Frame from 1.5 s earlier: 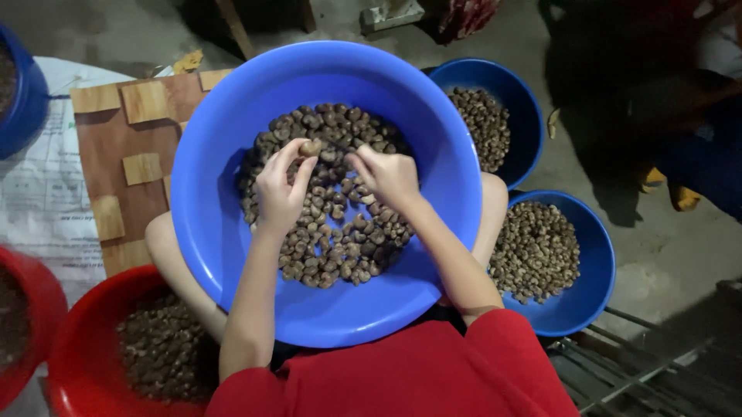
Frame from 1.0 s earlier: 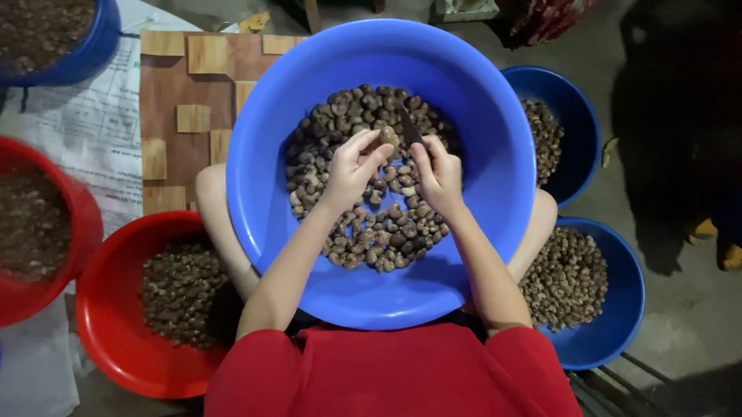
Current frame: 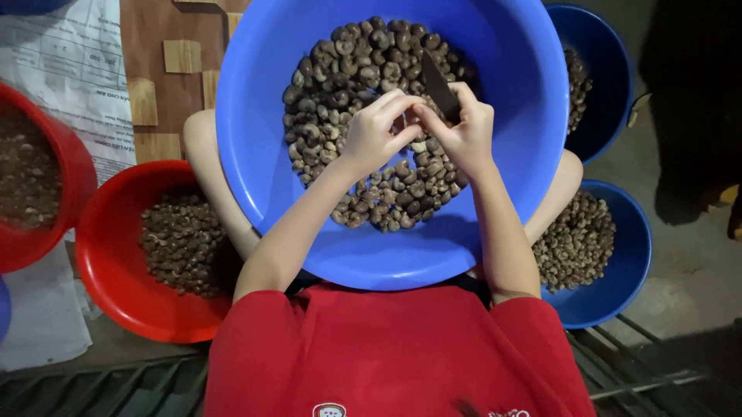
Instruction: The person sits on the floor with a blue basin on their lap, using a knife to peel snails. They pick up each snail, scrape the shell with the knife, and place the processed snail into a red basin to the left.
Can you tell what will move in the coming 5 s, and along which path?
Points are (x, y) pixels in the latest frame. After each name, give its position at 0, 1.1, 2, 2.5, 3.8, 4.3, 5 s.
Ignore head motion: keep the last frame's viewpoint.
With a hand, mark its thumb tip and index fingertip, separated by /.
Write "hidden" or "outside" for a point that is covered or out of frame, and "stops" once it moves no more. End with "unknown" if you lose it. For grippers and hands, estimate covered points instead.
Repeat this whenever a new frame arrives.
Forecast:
small dark knife: (441, 89) (439, 78) (433, 101) (428, 95) (428, 81) (429, 81) (433, 78)
brown snail: (410, 112) (399, 82) (399, 73) (407, 78) (393, 78) (413, 109) (411, 90)
left hand: (421, 121)/(424, 107) (401, 92)/(401, 79) (392, 87)/(403, 81) (394, 90)/(406, 95) (392, 90)/(389, 70) (420, 117)/(421, 99) (406, 99)/(417, 99)
right hand: (414, 107)/(433, 102) (447, 95)/(449, 93) (438, 102)/(442, 102) (441, 103)/(441, 106) (442, 92)/(453, 107) (425, 103)/(419, 108) (437, 89)/(447, 99)

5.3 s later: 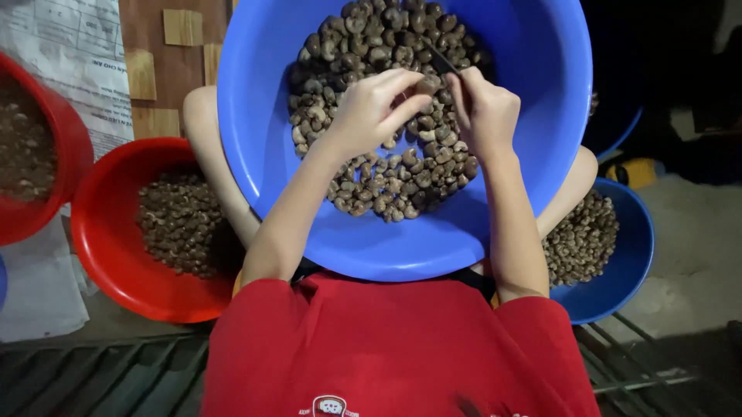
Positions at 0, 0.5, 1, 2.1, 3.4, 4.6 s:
small dark knife: (446, 64) (584, 71) (506, 53) (423, 79) (459, 69) (443, 71)
brown snail: hidden hidden hidden (397, 60) (428, 101) (408, 63)
left hand: (425, 100)/(425, 88) (421, 104)/(420, 92) (421, 107)/(417, 87) (395, 71)/(394, 53) (426, 97)/(434, 95) (399, 74)/(409, 66)
right hand: (455, 77)/(459, 83) (570, 47)/(580, 49) (492, 58)/(517, 41) (437, 95)/(440, 93) (437, 88)/(434, 94) (448, 86)/(452, 95)

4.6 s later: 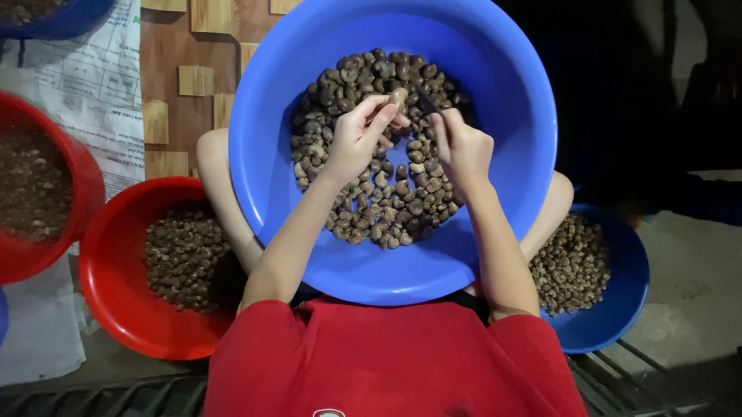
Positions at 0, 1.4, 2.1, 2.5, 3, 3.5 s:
small dark knife: (429, 105) (434, 102) (604, 97) (536, 85) (450, 123) (452, 121)
left hand: (390, 108)/(399, 101) (401, 118)/(402, 112) (407, 137)/(401, 124) (407, 153)/(434, 131) (420, 156)/(424, 145) (423, 151)/(418, 141)
right hand: (434, 117)/(439, 125) (444, 115)/(447, 120) (578, 94)/(603, 82) (511, 84)/(542, 76) (457, 142)/(464, 134) (451, 138)/(465, 135)

